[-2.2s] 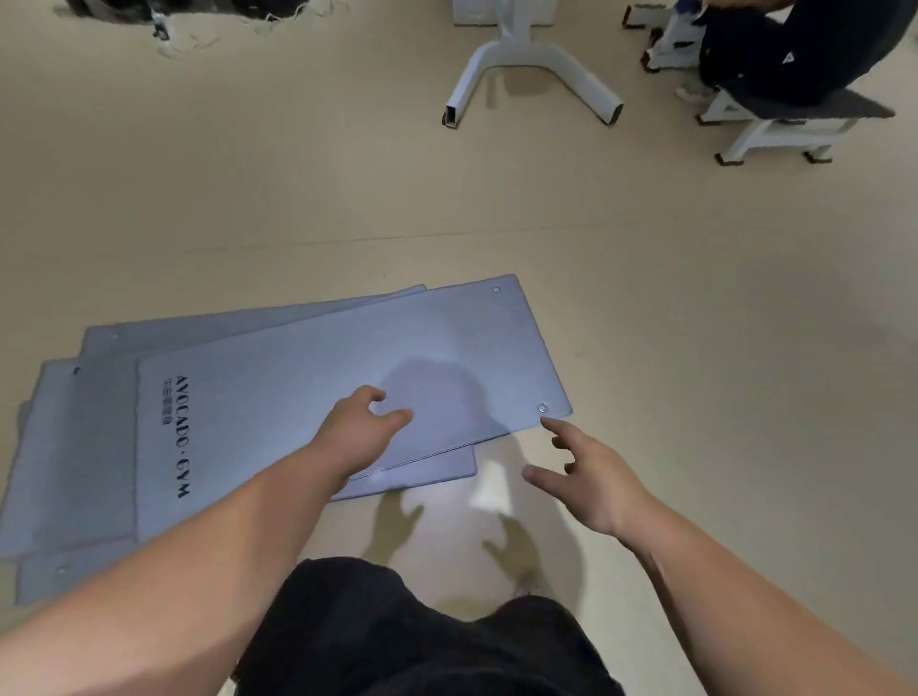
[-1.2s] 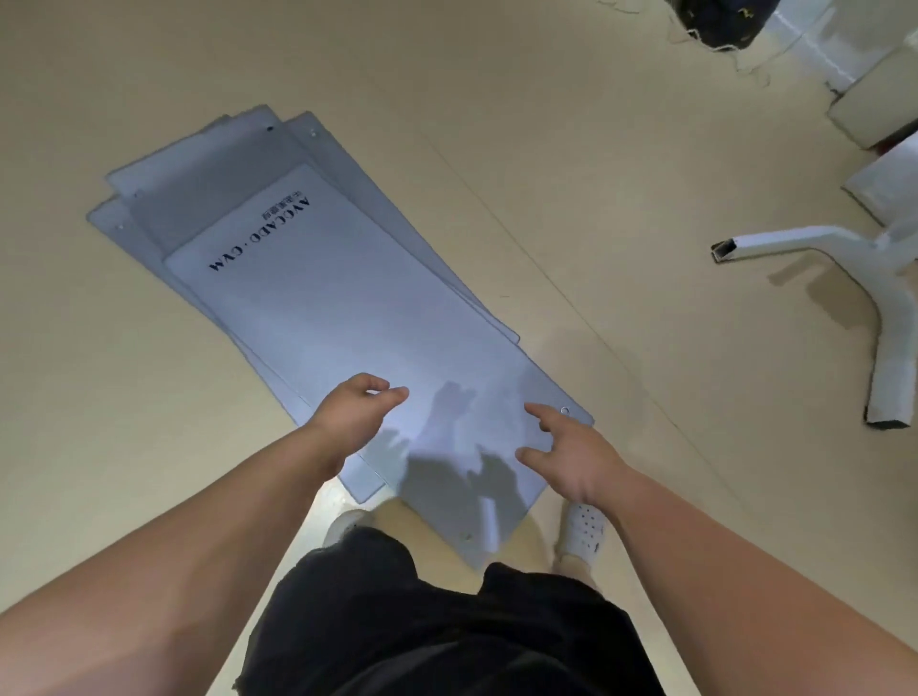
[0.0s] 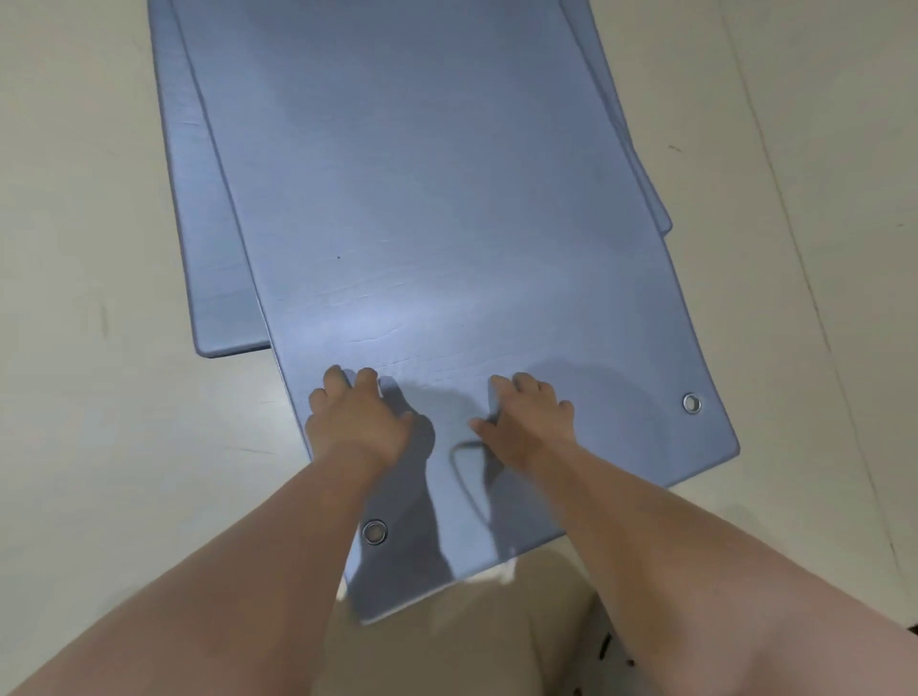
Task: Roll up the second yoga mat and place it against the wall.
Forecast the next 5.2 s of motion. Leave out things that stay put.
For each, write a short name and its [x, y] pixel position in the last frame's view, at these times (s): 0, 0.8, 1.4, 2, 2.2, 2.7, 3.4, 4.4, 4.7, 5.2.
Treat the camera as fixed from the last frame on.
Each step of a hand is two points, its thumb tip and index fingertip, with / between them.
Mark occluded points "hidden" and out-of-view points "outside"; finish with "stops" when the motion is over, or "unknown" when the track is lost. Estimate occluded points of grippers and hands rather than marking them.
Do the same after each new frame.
blue-grey yoga mat with black underside: [416, 158] [440, 216] [429, 198] [418, 220] [412, 213] [379, 177] [377, 128] [383, 168] [386, 175] [383, 200]
left hand: [406, 409]/[374, 380] [448, 497]/[425, 428] [383, 521]/[370, 458] [413, 529]/[421, 450] [450, 509]/[440, 443] [381, 444]/[353, 461] [360, 316]/[325, 342] [350, 402]/[373, 363] [360, 415]/[359, 363] [352, 457]/[355, 446]
right hand: [473, 418]/[494, 381] [507, 523]/[466, 461] [469, 455]/[468, 395] [518, 499]/[495, 431] [514, 493]/[514, 461] [433, 429]/[435, 434] [446, 412]/[423, 329] [492, 405]/[459, 360] [478, 387]/[444, 356] [464, 439]/[443, 432]

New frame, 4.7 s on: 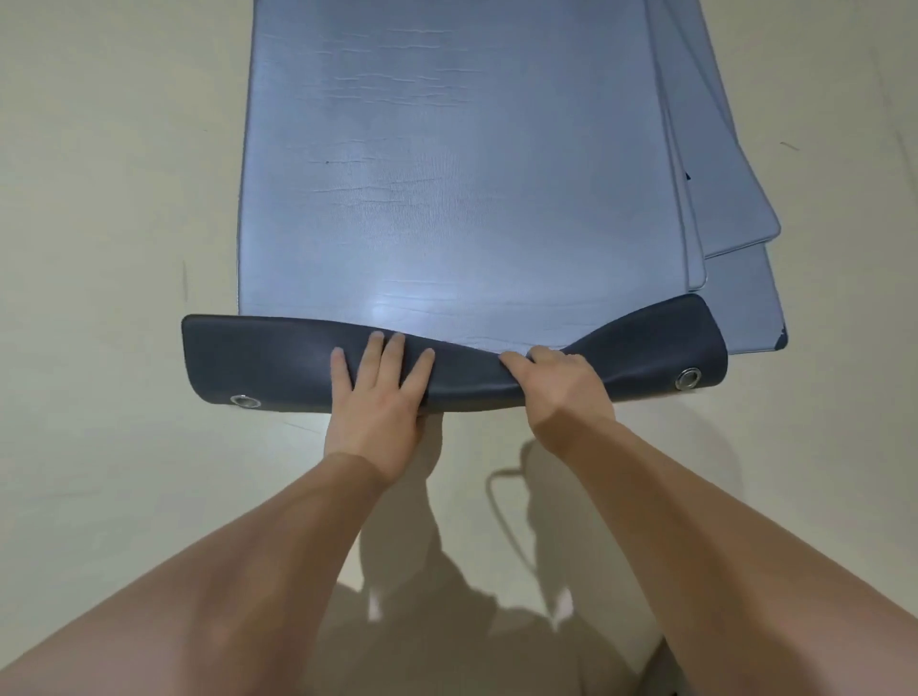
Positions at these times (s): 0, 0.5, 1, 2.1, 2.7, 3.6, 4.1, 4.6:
blue-grey yoga mat with black underside: [459, 172] [450, 196] [444, 221] [451, 203] [450, 171] [452, 139] [447, 115] [450, 112]
left hand: [416, 406]/[420, 351] [404, 448]/[409, 438] [410, 397]/[384, 377] [394, 405]/[408, 348] [440, 417]/[417, 321] [453, 350]/[418, 245] [431, 304]/[421, 198] [429, 280]/[414, 193]
right hand: [545, 389]/[510, 352] [526, 444]/[503, 434] [482, 486]/[481, 400] [516, 413]/[486, 351] [508, 353]/[479, 317] [475, 350]/[504, 217] [516, 282]/[480, 200] [522, 274]/[485, 214]

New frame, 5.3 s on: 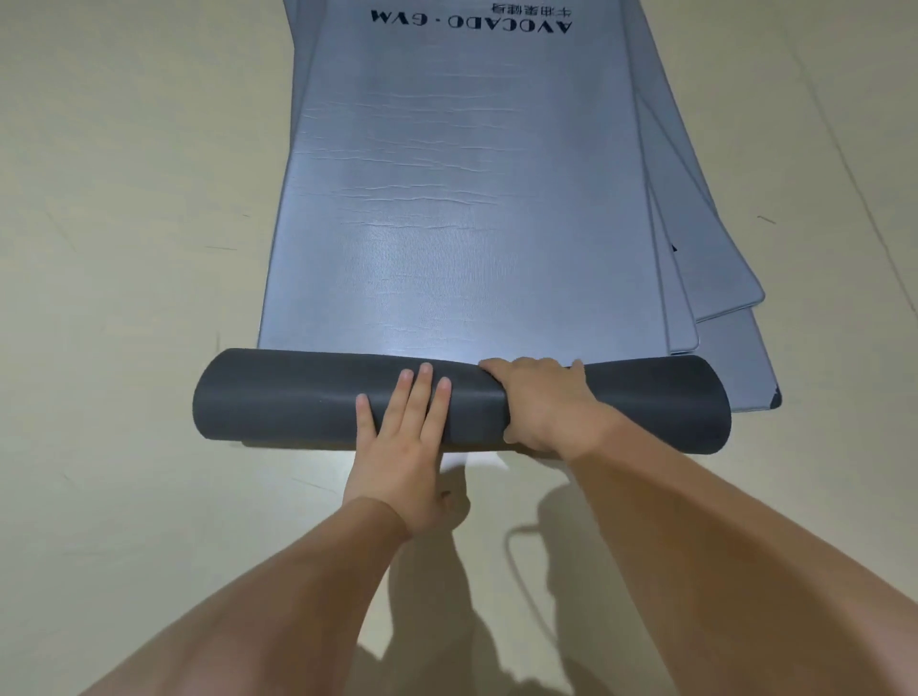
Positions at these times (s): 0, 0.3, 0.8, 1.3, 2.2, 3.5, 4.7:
blue-grey yoga mat with black underside: [466, 265] [461, 262] [465, 244] [465, 226] [475, 312] [472, 279] [487, 323]
left hand: [458, 479]/[433, 374] [468, 453]/[436, 347] [483, 377]/[441, 259] [452, 367]/[429, 257] [415, 442]/[441, 384] [474, 403]/[436, 285] [431, 377]/[459, 306]
right hand: [516, 422]/[481, 365] [504, 495]/[512, 393] [479, 410]/[514, 291] [497, 354]/[493, 255] [533, 442]/[490, 377] [474, 383]/[505, 277] [527, 383]/[503, 299]

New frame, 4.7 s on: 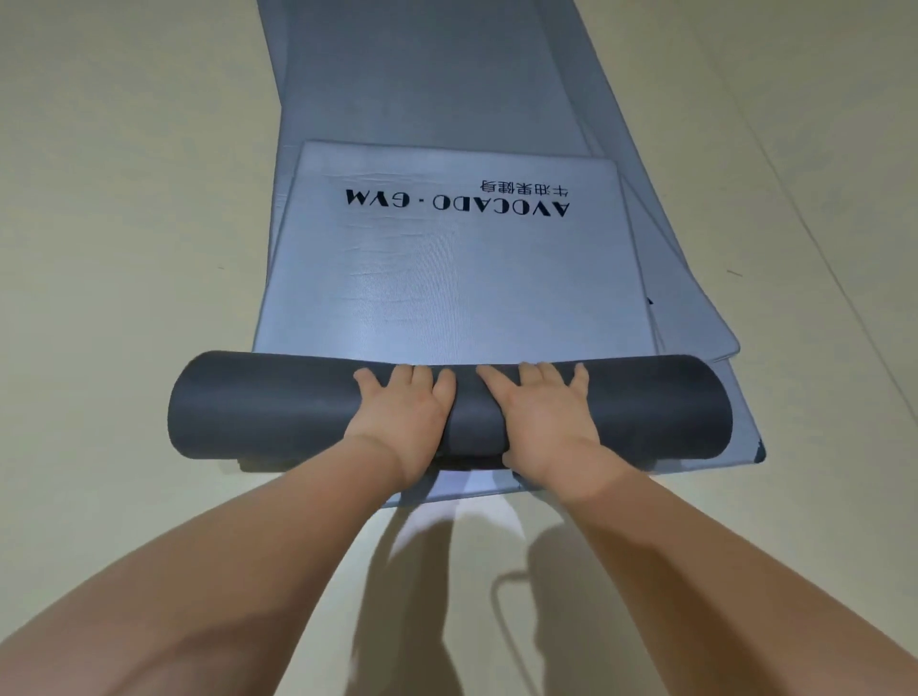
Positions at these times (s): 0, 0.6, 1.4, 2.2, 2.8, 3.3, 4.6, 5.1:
blue-grey yoga mat with black underside: [466, 380] [456, 444] [460, 366] [461, 316] [488, 392] [478, 450] [506, 323] [509, 329]
left hand: [408, 438]/[437, 363] [421, 509]/[446, 413] [472, 458]/[422, 335] [405, 354]/[421, 266] [413, 405]/[440, 361] [425, 489]/[457, 405] [487, 394]/[485, 275] [449, 339]/[489, 273]
right hand: [508, 443]/[482, 355] [464, 589]/[487, 462] [470, 425]/[505, 360] [503, 371]/[494, 257] [533, 431]/[506, 341] [466, 538]/[527, 426] [524, 391]/[541, 267] [539, 379]/[535, 283]

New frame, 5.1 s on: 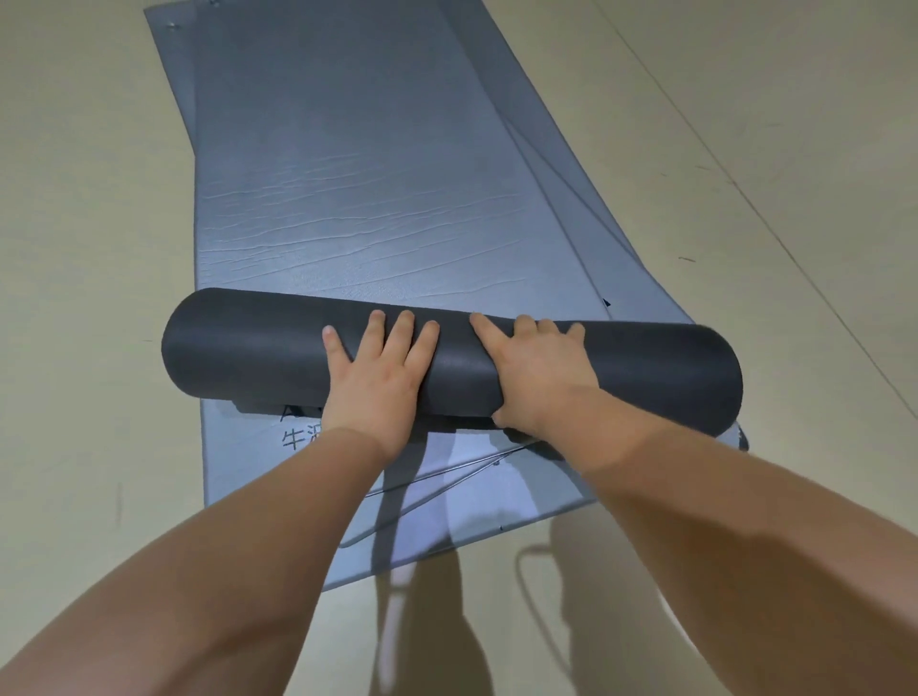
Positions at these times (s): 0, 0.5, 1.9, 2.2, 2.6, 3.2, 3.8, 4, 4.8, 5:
blue-grey yoga mat with black underside: [459, 364] [426, 463] [435, 203] hidden hidden hidden hidden hidden hidden outside
left hand: [397, 385]/[427, 310] [383, 470]/[441, 396] [395, 125]/[344, 179] unknown
right hand: [500, 413]/[479, 310] [449, 535]/[487, 435] [381, 219]/outside unknown

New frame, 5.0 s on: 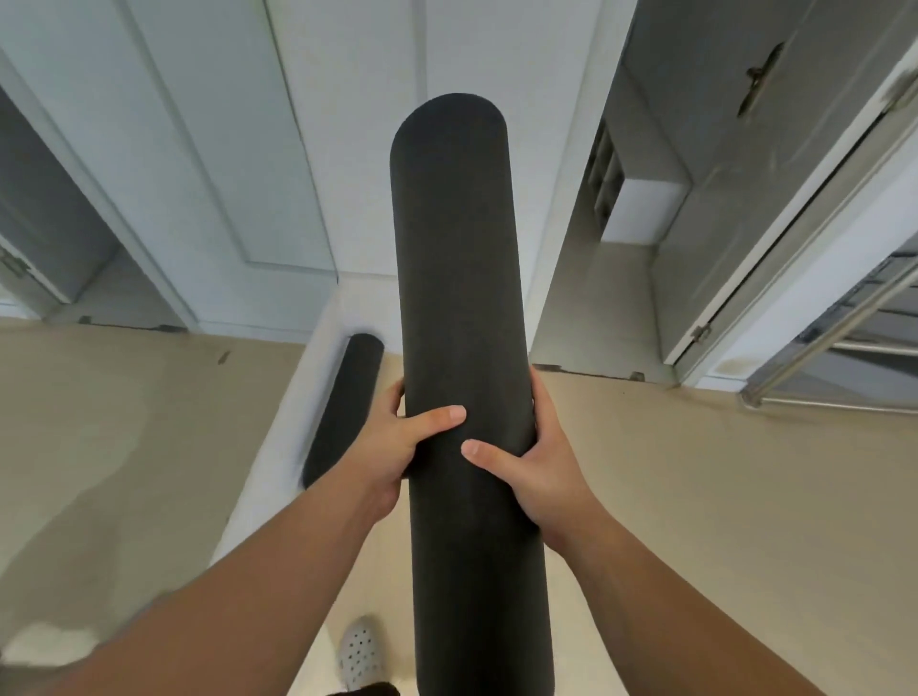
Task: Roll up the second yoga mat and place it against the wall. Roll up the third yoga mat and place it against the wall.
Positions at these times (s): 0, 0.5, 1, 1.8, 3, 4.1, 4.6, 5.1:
blue-grey yoga mat with black underside: [470, 416] [428, 315] [405, 383] [398, 411] [383, 408] [386, 414] [386, 414] hidden
left hand: [464, 410]/[434, 374] [427, 312]/[401, 308] [405, 381]/[391, 376] [389, 408]/[385, 401] [390, 408]/[386, 393] [442, 319]/[424, 306] [566, 365]/[558, 352] outside
right hand: [459, 441]/[510, 365] [422, 328]/[457, 300] [399, 388]/[424, 373] [386, 414]/[417, 401] [368, 431]/[401, 419] [501, 322]/[521, 335] [617, 432]/[656, 457] outside

